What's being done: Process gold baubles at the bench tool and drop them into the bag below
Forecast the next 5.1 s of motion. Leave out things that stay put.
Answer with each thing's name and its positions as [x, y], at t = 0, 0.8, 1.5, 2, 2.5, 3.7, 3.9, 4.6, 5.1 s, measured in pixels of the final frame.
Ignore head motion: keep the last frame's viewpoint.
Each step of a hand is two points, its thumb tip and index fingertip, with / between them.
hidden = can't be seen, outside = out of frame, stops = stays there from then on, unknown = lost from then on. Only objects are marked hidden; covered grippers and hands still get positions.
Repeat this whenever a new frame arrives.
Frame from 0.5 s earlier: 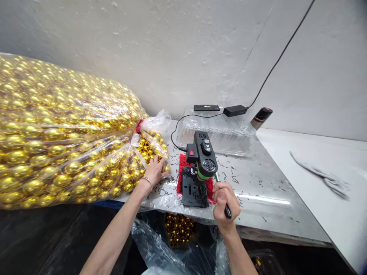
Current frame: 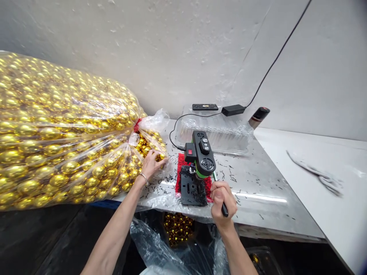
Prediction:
drill press lever with black grip: [224, 209] [223, 210] [224, 209] [223, 210] [217, 211] [232, 206] stops
gold bauble: hidden [170, 183] [191, 184] [194, 185] [194, 185] hidden hidden hidden hidden
gold bauble: hidden [163, 195] hidden hidden hidden [183, 207] [185, 190] [190, 182] [192, 185]
left hand: [166, 158]/[161, 156] [166, 181]/[171, 179] [194, 187]/[191, 178] [196, 189]/[195, 181] [196, 188]/[195, 182] [184, 201]/[188, 201] [185, 188]/[187, 184] [194, 184]/[190, 177] [195, 189]/[193, 180]
right hand: [217, 191]/[212, 203] [216, 192]/[211, 201] [216, 192]/[211, 201] [215, 198]/[210, 202] [213, 198]/[206, 201] [224, 188]/[216, 197] [223, 189]/[215, 198] [222, 189]/[216, 195] [221, 192]/[215, 198]

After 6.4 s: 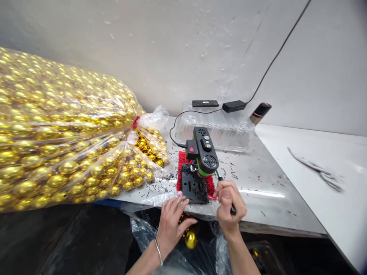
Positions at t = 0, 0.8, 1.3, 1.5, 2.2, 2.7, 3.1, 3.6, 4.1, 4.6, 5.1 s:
drill press lever with black grip: [232, 209] [228, 208] [229, 208] [229, 208] [231, 208] [230, 209] [229, 209] [229, 210] [221, 210] [215, 209] [233, 205]
gold bauble: hidden hidden [171, 181] [178, 182] [187, 180] [192, 182] [189, 179] [195, 182] [196, 183] [195, 183] [197, 221]
gold bauble: hidden hidden [164, 193] [171, 192] [182, 193] hidden hidden hidden hidden hidden hidden
left hand: [193, 217]/[191, 200] [163, 152]/[160, 152] [172, 180]/[172, 175] [182, 178]/[181, 180] [193, 182]/[191, 177] [196, 186]/[193, 177] [193, 184]/[191, 175] [197, 186]/[195, 180] [198, 187]/[195, 180] [198, 186]/[195, 179] [202, 225]/[198, 223]
right hand: [224, 191]/[220, 204] [222, 192]/[217, 205] [222, 192]/[215, 203] [222, 191]/[215, 202] [221, 190]/[217, 201] [221, 192]/[216, 202] [220, 193]/[216, 201] [221, 194]/[215, 202] [217, 201]/[210, 203] [212, 200]/[207, 203] [226, 185]/[218, 196]

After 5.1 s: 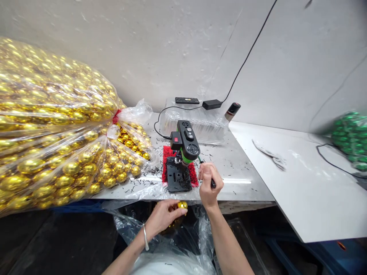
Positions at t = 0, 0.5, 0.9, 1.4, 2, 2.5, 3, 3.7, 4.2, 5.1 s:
drill press lever with black grip: [212, 183] [210, 185] [210, 186] [209, 187] [209, 187] [208, 188] [207, 189] [202, 192] [215, 180] [208, 187]
gold bauble: hidden [171, 198] [173, 171] [178, 171] [177, 172] [177, 171] [180, 173] [180, 173] [179, 181] hidden
left hand: [187, 208]/[183, 208] [174, 196]/[176, 193] [177, 170]/[174, 167] [181, 174]/[178, 167] [180, 175]/[177, 168] [179, 175]/[177, 168] [184, 177]/[181, 170] [183, 178]/[181, 169] [182, 187]/[180, 176] [154, 158]/[153, 153]
right hand: [206, 168]/[200, 178] [204, 172]/[199, 182] [203, 173]/[199, 184] [202, 175]/[198, 183] [202, 176]/[198, 184] [201, 176]/[197, 184] [201, 178]/[196, 185] [198, 184]/[192, 187] [206, 169]/[202, 179] [202, 175]/[197, 185]

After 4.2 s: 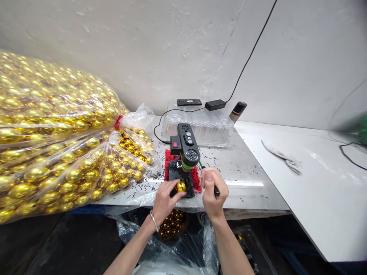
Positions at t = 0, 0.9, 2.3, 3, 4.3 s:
drill press lever with black grip: [216, 190] [210, 197] [209, 198] [203, 200] [211, 196]
left hand: [184, 194]/[182, 182] [156, 162]/[156, 157] [183, 182]/[181, 174] [184, 182]/[182, 176] [175, 188]/[175, 184]
right hand: [207, 177]/[203, 188] [203, 183]/[198, 193] [203, 184]/[198, 194] [200, 191]/[193, 195] [204, 181]/[200, 192]

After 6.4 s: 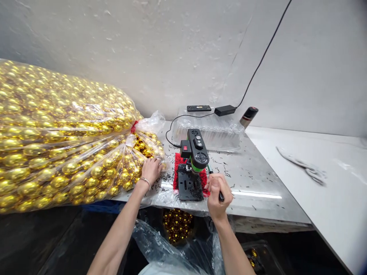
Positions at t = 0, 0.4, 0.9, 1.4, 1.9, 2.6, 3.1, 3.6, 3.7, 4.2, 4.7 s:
drill press lever with black grip: [220, 196] [220, 197] [219, 198] [219, 198] [219, 198] [215, 202] [208, 202] [221, 195] [221, 196] stops
gold bauble: hidden [163, 158] [141, 142] [180, 177] [186, 180] [191, 182] [191, 182] [194, 218] [191, 227] hidden hidden
gold bauble: hidden hidden hidden [170, 191] [180, 195] hidden hidden [178, 233] [177, 240] [179, 194] [187, 181]
left hand: [163, 166]/[163, 166] [167, 162]/[166, 160] [149, 145]/[140, 136] [179, 175]/[179, 176] [190, 182]/[186, 177] [193, 185]/[191, 177] [193, 184]/[192, 178] [195, 210]/[194, 216] [189, 214]/[190, 230] [183, 194]/[183, 188] [191, 184]/[188, 176]
right hand: [214, 180]/[208, 191] [213, 182]/[207, 191] [213, 183]/[208, 194] [213, 184]/[207, 194] [212, 184]/[208, 193] [211, 190]/[205, 196] [206, 194]/[202, 198] [215, 180]/[210, 191] [214, 182]/[209, 191] [214, 183]/[209, 194] [212, 184]/[207, 193]

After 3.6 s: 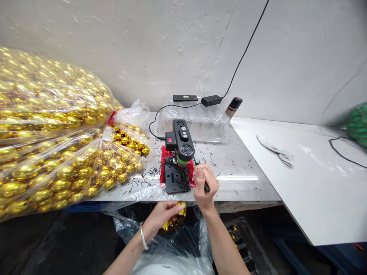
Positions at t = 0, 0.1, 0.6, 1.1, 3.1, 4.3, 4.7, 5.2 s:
gold bauble: [181, 209] [179, 217] hidden hidden hidden hidden hidden hidden
gold bauble: [166, 225] [165, 232] [166, 188] [175, 173] hidden hidden hidden hidden
gold bauble: hidden hidden hidden hidden hidden [144, 150] [144, 164] [165, 174]
gold bauble: hidden hidden hidden hidden hidden hidden [138, 176] [158, 186]
left hand: [183, 202]/[181, 207] [176, 206]/[178, 220] [170, 188]/[170, 181] [178, 176]/[175, 168] [143, 150]/[145, 148] [143, 142]/[145, 141] [141, 163]/[147, 160] [167, 175]/[167, 168]

